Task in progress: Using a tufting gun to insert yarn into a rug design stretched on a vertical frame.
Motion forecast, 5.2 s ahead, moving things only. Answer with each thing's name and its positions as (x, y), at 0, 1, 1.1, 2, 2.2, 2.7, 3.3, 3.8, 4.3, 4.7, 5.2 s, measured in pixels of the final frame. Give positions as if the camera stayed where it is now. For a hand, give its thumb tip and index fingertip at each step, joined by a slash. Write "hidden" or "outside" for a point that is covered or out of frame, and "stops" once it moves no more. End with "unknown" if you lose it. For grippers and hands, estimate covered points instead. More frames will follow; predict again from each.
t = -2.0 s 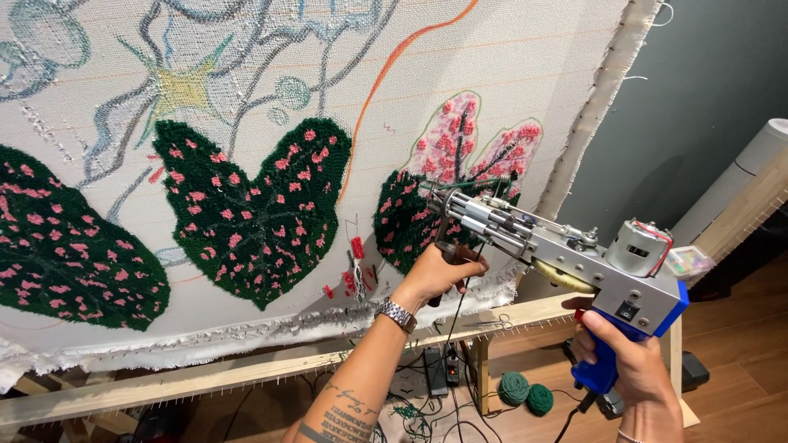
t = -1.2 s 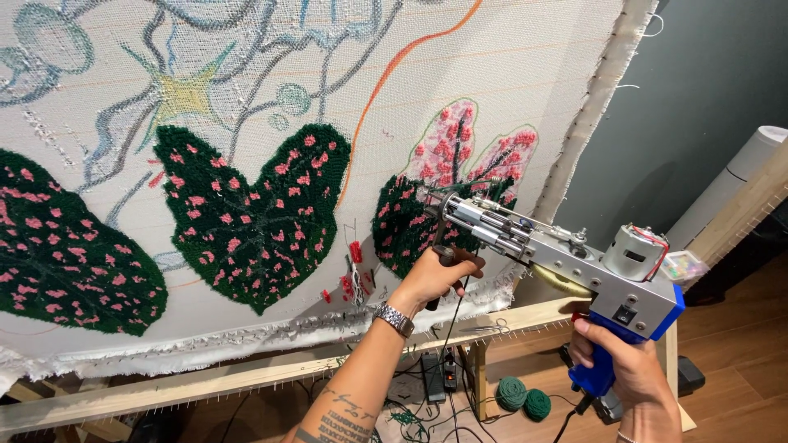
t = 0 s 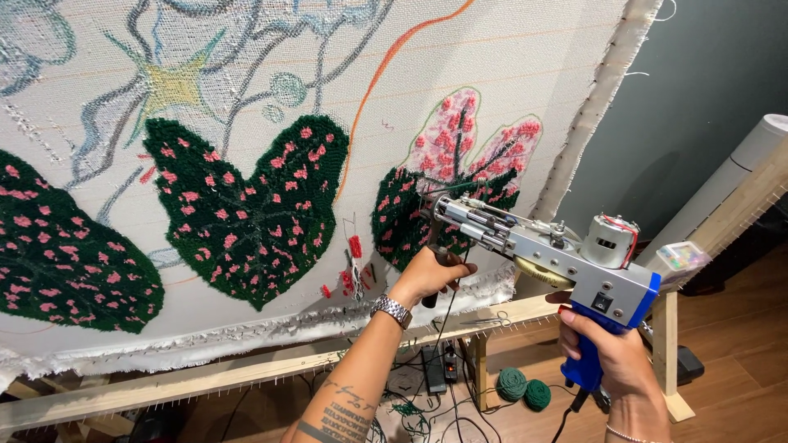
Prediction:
silver and blue tufting gun: (563, 262) (533, 258) (535, 257) (551, 254) (573, 262) (611, 269) (616, 268) (617, 272) (577, 268) (573, 266) (554, 261)
left hand: (474, 270)/(461, 273) (461, 247)/(454, 242) (461, 246)/(454, 240) (470, 240)/(462, 225) (485, 251)/(478, 235) (492, 252)/(501, 247) (498, 251)/(502, 250) (492, 255)/(503, 254) (473, 275)/(476, 278) (481, 276)/(467, 279) (474, 258)/(469, 259)
right hand: (564, 316)/(556, 304) (530, 305)/(530, 301) (532, 303)/(531, 300) (545, 299)/(541, 290) (568, 311)/(563, 292) (614, 325)/(614, 311) (619, 323)/(612, 298) (622, 329)/(615, 297) (585, 327)/(576, 313) (580, 323)/(568, 309) (554, 311)/(543, 295)

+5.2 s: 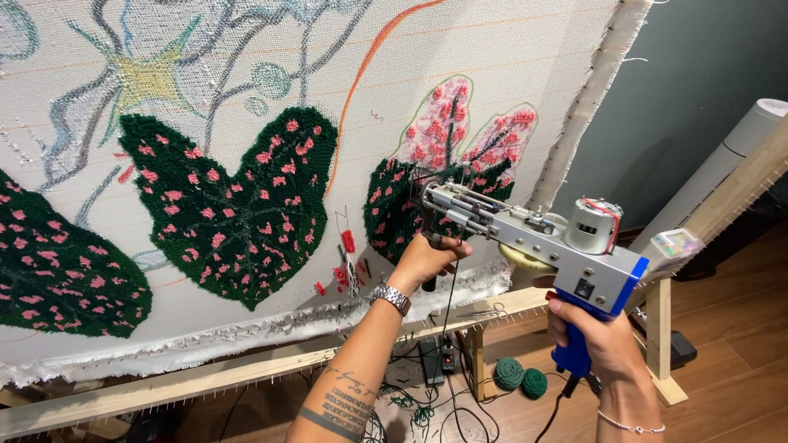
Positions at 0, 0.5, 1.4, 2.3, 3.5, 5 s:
silver and blue tufting gun: (549, 252) (546, 249) (564, 244) (635, 256) (633, 270) (626, 272)
left hand: (469, 251)/(464, 252) (467, 244)/(462, 234) (478, 242)/(470, 222) (464, 215)/(454, 200) (415, 174)/(412, 167) (404, 176)/(406, 166)
right hand: (551, 304)/(539, 288) (546, 299)/(541, 292) (566, 300)/(558, 281) (643, 320)/(633, 284) (641, 332)/(635, 301) (639, 333)/(630, 297)

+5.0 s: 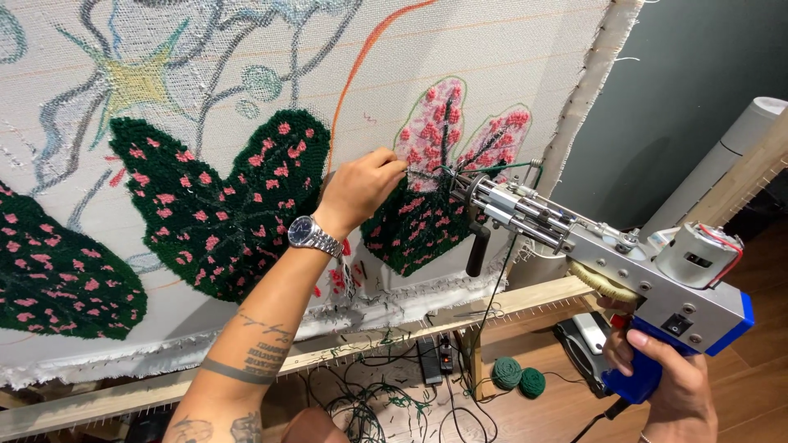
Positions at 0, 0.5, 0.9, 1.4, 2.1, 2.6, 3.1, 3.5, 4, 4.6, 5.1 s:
silver and blue tufting gun: (623, 271) (622, 272) (617, 272) (610, 272) (617, 273) (618, 270) (595, 270) (601, 269) (605, 270) stops
left hand: (401, 177)/(403, 167) (400, 162)/(399, 158) (406, 172)/(403, 167) (441, 242)/(425, 223) (403, 187)/(418, 180) (444, 239)/(469, 237) (491, 264)/(480, 260) (490, 254)/(487, 249) (488, 264)/(496, 268) (494, 254)/(494, 269) (491, 254)/(492, 267)
right hand: (636, 332)/(627, 296) (632, 335)/(631, 311) (628, 335)/(628, 313) (621, 335)/(619, 311) (634, 343)/(629, 308) (638, 342)/(631, 294) (605, 336)/(585, 310) (610, 335)/(598, 314) (621, 336)/(616, 307) (621, 343)/(599, 314) (625, 350)/(588, 318)

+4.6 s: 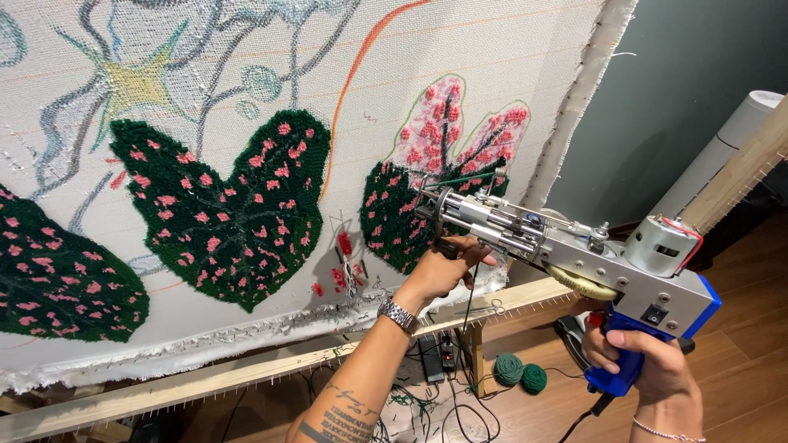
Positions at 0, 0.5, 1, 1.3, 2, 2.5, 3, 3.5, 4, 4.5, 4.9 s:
silver and blue tufting gun: (602, 266) (602, 264) (605, 263) (595, 262) (567, 256) (560, 251) (571, 261) (570, 258) (562, 252) (541, 254) (539, 249)
left hand: (490, 248)/(490, 263) (487, 248)/(488, 261) (481, 254)/(494, 253) (478, 263)/(486, 266) (467, 256)/(479, 256) (462, 250)/(474, 250) (478, 253)/(477, 259) (475, 252)/(476, 257) (470, 246)/(471, 249) (453, 230)/(459, 240) (448, 225)/(452, 239)
right hand: (616, 334)/(594, 306) (620, 341)/(584, 310) (625, 339)/(592, 297) (613, 335)/(600, 303) (586, 321)/(578, 304) (578, 316)/(567, 303) (587, 326)/(575, 303) (589, 325)/(569, 305) (579, 318)/(565, 304) (546, 310)/(541, 300) (545, 308)/(544, 297)

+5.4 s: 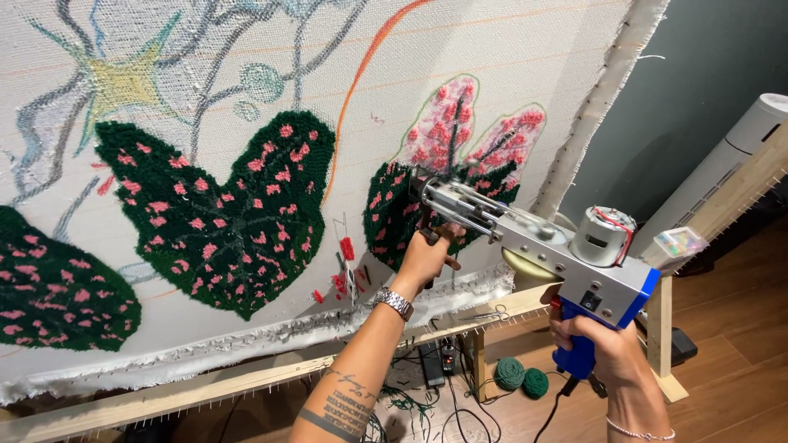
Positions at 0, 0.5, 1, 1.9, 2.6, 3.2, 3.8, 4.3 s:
silver and blue tufting gun: (555, 255) (566, 249) (579, 249) (637, 275) (633, 284) (619, 285) (598, 278) (587, 276)
left hand: (454, 225)/(461, 235) (457, 218)/(467, 226) (464, 215)/(472, 220) (490, 240)/(484, 238) (398, 165)/(395, 161) (412, 206)/(402, 202) (482, 274)/(484, 245) (491, 263)/(483, 247)
right hand: (568, 324)/(556, 303) (578, 322)/(565, 299) (593, 324)/(578, 287) (660, 359)/(642, 316) (652, 364)/(640, 331) (642, 366)/(627, 324) (620, 355)/(603, 322) (611, 351)/(596, 324)

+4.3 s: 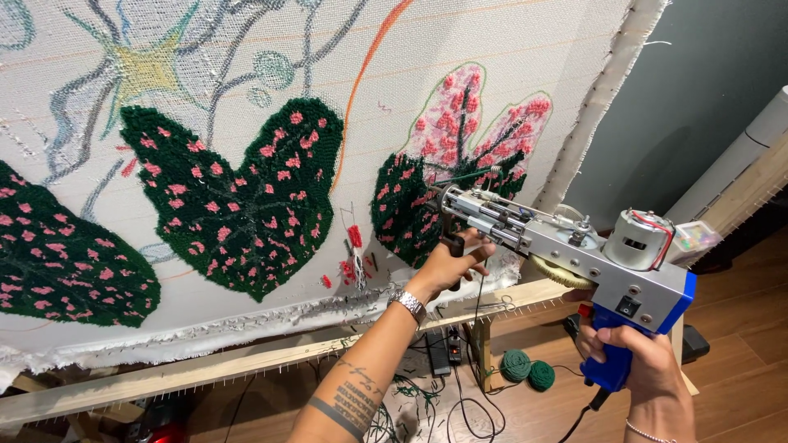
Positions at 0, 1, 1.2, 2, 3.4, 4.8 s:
silver and blue tufting gun: (585, 261) (575, 254) (570, 252) (554, 248) (598, 251) (643, 268)
left hand: (491, 248)/(484, 234) (489, 252)/(485, 256) (488, 248)/(484, 249) (478, 231)/(475, 233) (490, 228)/(484, 219) (414, 189)/(426, 188)
right hand: (607, 333)/(594, 308) (596, 324)/(584, 300) (591, 322)/(577, 299) (569, 315)/(555, 296) (620, 331)/(605, 304) (667, 355)/(635, 301)

